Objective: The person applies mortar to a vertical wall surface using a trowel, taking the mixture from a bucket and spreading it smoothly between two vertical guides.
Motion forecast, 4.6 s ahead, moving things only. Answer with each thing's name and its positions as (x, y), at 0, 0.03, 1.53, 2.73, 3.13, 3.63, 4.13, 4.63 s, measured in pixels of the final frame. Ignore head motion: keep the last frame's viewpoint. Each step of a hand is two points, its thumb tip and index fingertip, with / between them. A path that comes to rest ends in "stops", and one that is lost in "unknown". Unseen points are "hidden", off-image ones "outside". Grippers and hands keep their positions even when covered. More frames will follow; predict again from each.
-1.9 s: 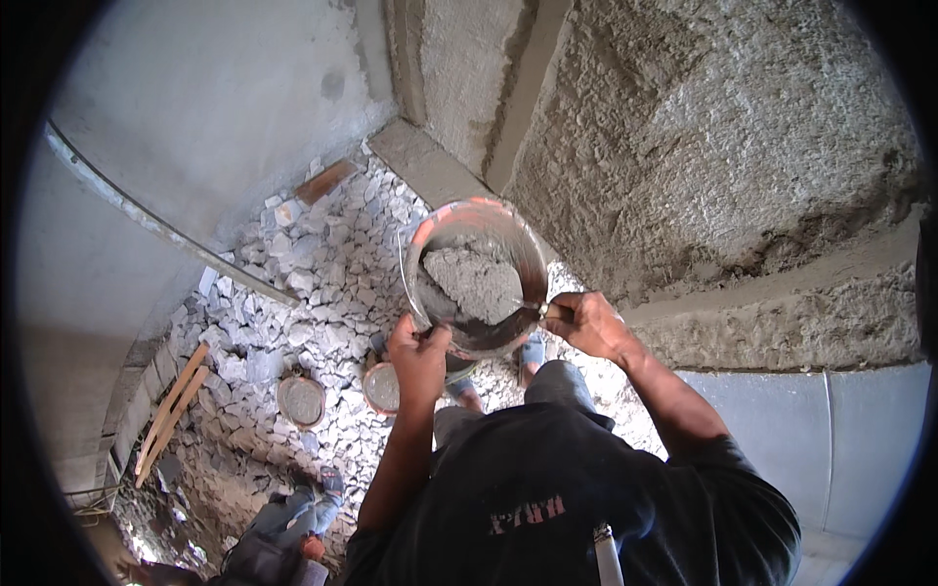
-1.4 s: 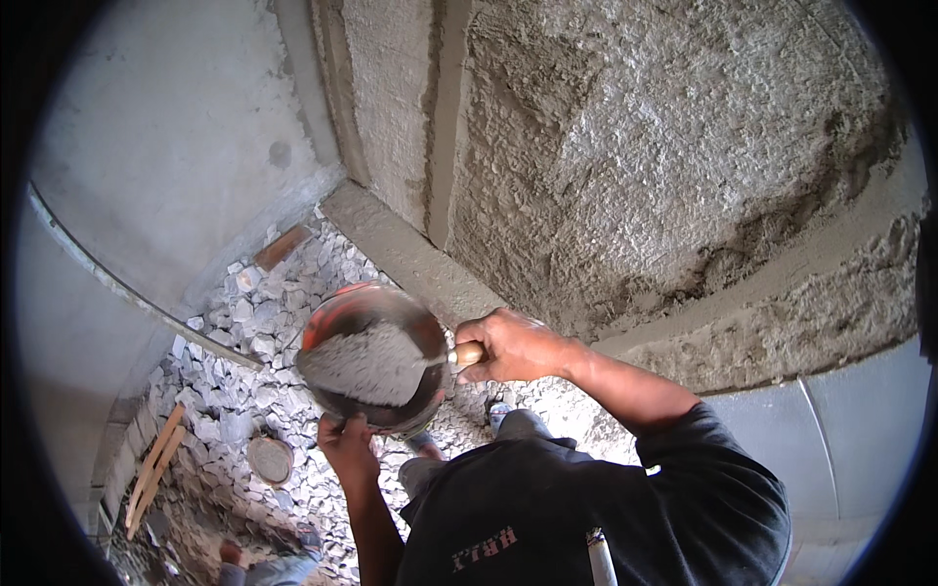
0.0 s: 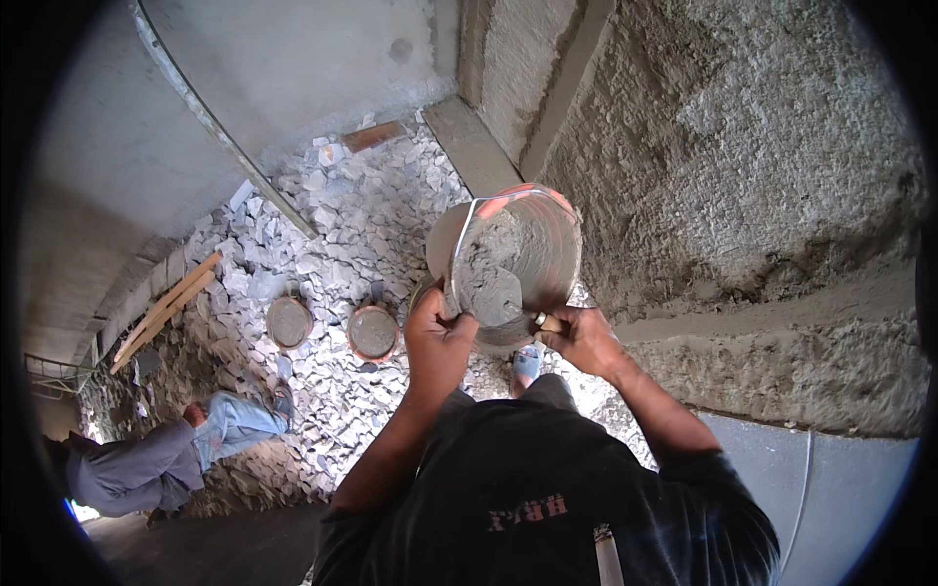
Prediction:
orange mortar-stained bucket: (507, 267) (505, 266) (464, 287) (455, 279) (454, 294) (468, 367) (509, 336) (474, 340)
wooden-handled steel trowel: (509, 305) (506, 303) (646, 184) (469, 312) (482, 321) (714, 218) (585, 295) (519, 312)
left hand: (464, 314)/(462, 309) (462, 313)/(460, 308) (435, 335)/(425, 338) (416, 334)/(411, 320) (424, 359)/(414, 361) (454, 428)/(442, 424) (484, 388)/(475, 390) (448, 385)/(436, 395)
right hand: (543, 338)/(548, 327) (543, 338)/(551, 331) (704, 221)/(705, 229) (512, 351)/(524, 349) (546, 351)/(551, 344) (712, 242)/(705, 241) (634, 311)/(639, 304) (561, 323)/(558, 304)

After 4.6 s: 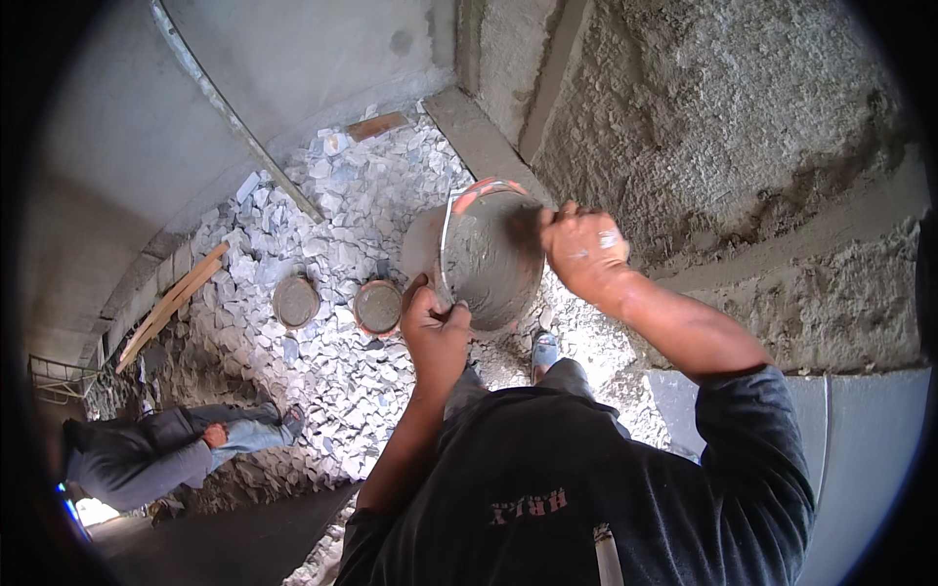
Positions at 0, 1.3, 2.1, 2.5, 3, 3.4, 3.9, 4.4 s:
orange mortar-stained bucket: (481, 258) (465, 249) (446, 350) (504, 284) (492, 244) (496, 258) (464, 231) (471, 251)
wooden-handled steel trowel: (523, 229) (488, 277) (700, 182) (616, 240) (527, 267) (530, 262) (461, 270) (506, 273)
left hand: (455, 306)/(443, 314) (431, 309)/(423, 309) (449, 403)/(438, 403) (486, 336)/(476, 342) (465, 292)/(445, 305) (455, 295)/(436, 302) (415, 286)/(403, 296) (438, 313)/(425, 326)
right hand: (564, 237)/(560, 221) (529, 313)/(545, 310) (710, 205)/(707, 207) (667, 284)/(661, 270) (559, 288)/(557, 266) (553, 283)/(554, 276) (505, 316)/(498, 307) (556, 315)/(544, 308)

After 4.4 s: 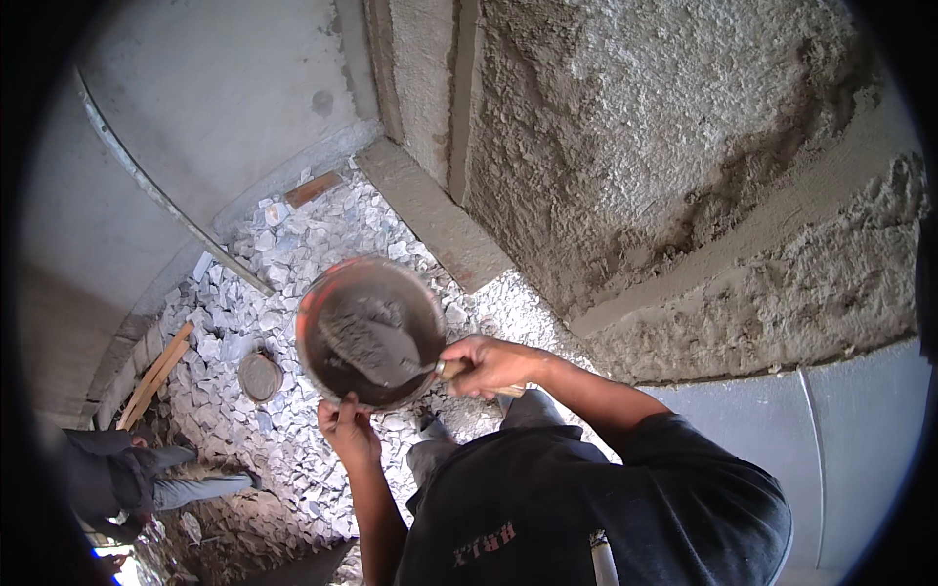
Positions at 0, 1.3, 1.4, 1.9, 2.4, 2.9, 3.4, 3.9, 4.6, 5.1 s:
orange mortar-stained bucket: (371, 333) (386, 392) (365, 398) (305, 371) (341, 371) (309, 391) (318, 382) (300, 363) (280, 364) (251, 376)
wooden-handled steel trowel: (396, 356) (410, 370) (379, 367) (336, 363) (365, 324) (360, 382) (342, 348) (341, 324) (335, 320) (351, 319)
left hand: (350, 397)/(340, 411) (352, 402)/(341, 408) (330, 405)/(318, 412) (259, 393)/(246, 411) (306, 386)/(288, 385) (276, 427)/(265, 443) (279, 409)/(270, 432) (263, 394)/(254, 421) (262, 394)/(253, 420) (230, 412)/(227, 442)
right hand: (452, 390)/(442, 382) (444, 394)/(429, 381) (414, 410)/(396, 394) (400, 393)/(366, 370) (430, 349)/(394, 342) (430, 380)/(393, 373) (415, 376)/(377, 352) (407, 362)/(373, 339) (401, 376)/(382, 357) (445, 336)/(425, 313)

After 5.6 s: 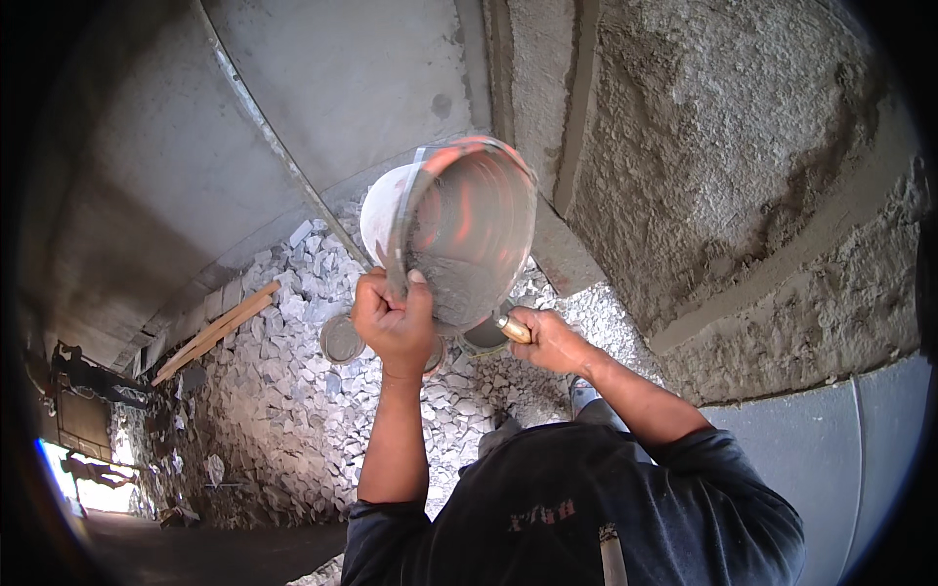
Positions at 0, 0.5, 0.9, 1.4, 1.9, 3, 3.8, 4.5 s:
orange mortar-stained bucket: (453, 234) (457, 256) (476, 272) (497, 269) (452, 387) (504, 294) (515, 279) (444, 399)
wooden-handled steel trowel: (481, 308) (505, 298) (517, 308) (541, 296) (704, 284) (514, 343) (508, 329) (831, 222)
left hand: (415, 272)/(397, 301) (411, 282)/(398, 307) (421, 290)/(408, 311) (439, 291)/(425, 309) (408, 419)/(404, 433) (458, 313)/(436, 337) (460, 316)/(439, 336) (400, 427)/(401, 450)
right hand: (515, 347)/(514, 335) (548, 342)/(549, 333) (557, 355)/(557, 343) (586, 341)/(587, 330) (722, 337)/(719, 325) (543, 381)/(544, 379) (548, 380)/(549, 365) (817, 280)/(812, 273)

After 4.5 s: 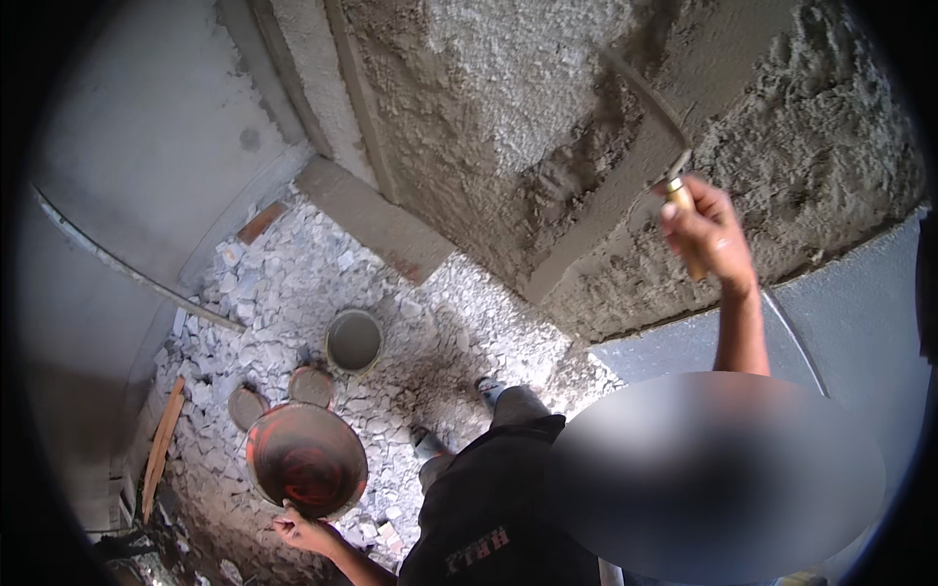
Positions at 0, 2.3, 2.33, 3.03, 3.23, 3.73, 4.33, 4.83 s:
orange mortar-stained bucket: (306, 461) (348, 478) (348, 478) (350, 500) (355, 510) (355, 486) (352, 482) (354, 489)
wooden-handled steel trowel: (667, 125) (634, 76) (639, 66) (411, 407) (578, 181) (588, 175) (628, 70) (480, 175)
left hand: (283, 502)/(294, 520) (330, 509)/(330, 518) (331, 510)/(330, 519) (338, 533)/(348, 545) (342, 542)/(352, 550) (339, 522)/(344, 531) (338, 515)/(352, 517) (337, 523)/(342, 529)
right hand: (663, 210)/(655, 201) (680, 115)/(688, 125) (683, 103)/(692, 114) (498, 395)/(485, 386) (600, 227)/(593, 221) (630, 204)/(630, 198) (685, 97)/(690, 107) (577, 212)/(563, 192)

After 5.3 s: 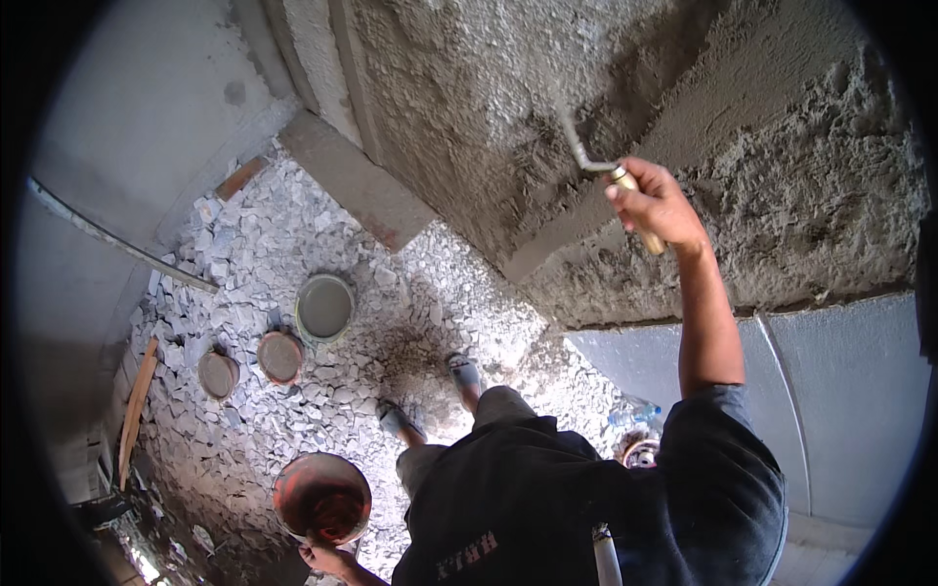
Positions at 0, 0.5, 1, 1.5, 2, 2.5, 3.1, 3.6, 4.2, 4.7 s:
orange mortar-stained bucket: (321, 500) (331, 499) (335, 496) (327, 472) (326, 502) (342, 516) (342, 533) (346, 509) (355, 518) (341, 523)
wooden-handled steel trowel: (579, 149) (541, 216) (559, 195) (581, 140) (529, 208) (498, 249) (518, 230) (536, 215) (512, 228) (520, 227)
left hand: (308, 532)/(312, 537) (316, 536)/(322, 545) (319, 528)/(326, 537) (308, 505)/(314, 515) (309, 529)/(314, 539) (333, 553)/(333, 553) (342, 567)/(331, 564) (335, 548)/(332, 546) (345, 556)/(340, 554) (341, 566)/(327, 560)
right hand: (601, 198)/(598, 191) (564, 238)/(571, 237) (597, 218)/(601, 215) (627, 174)/(633, 175) (513, 279)/(507, 276) (527, 263)/(532, 264) (542, 250)/(546, 249) (567, 238)/(573, 235) (544, 254)/(549, 252) (543, 251)/(548, 250)

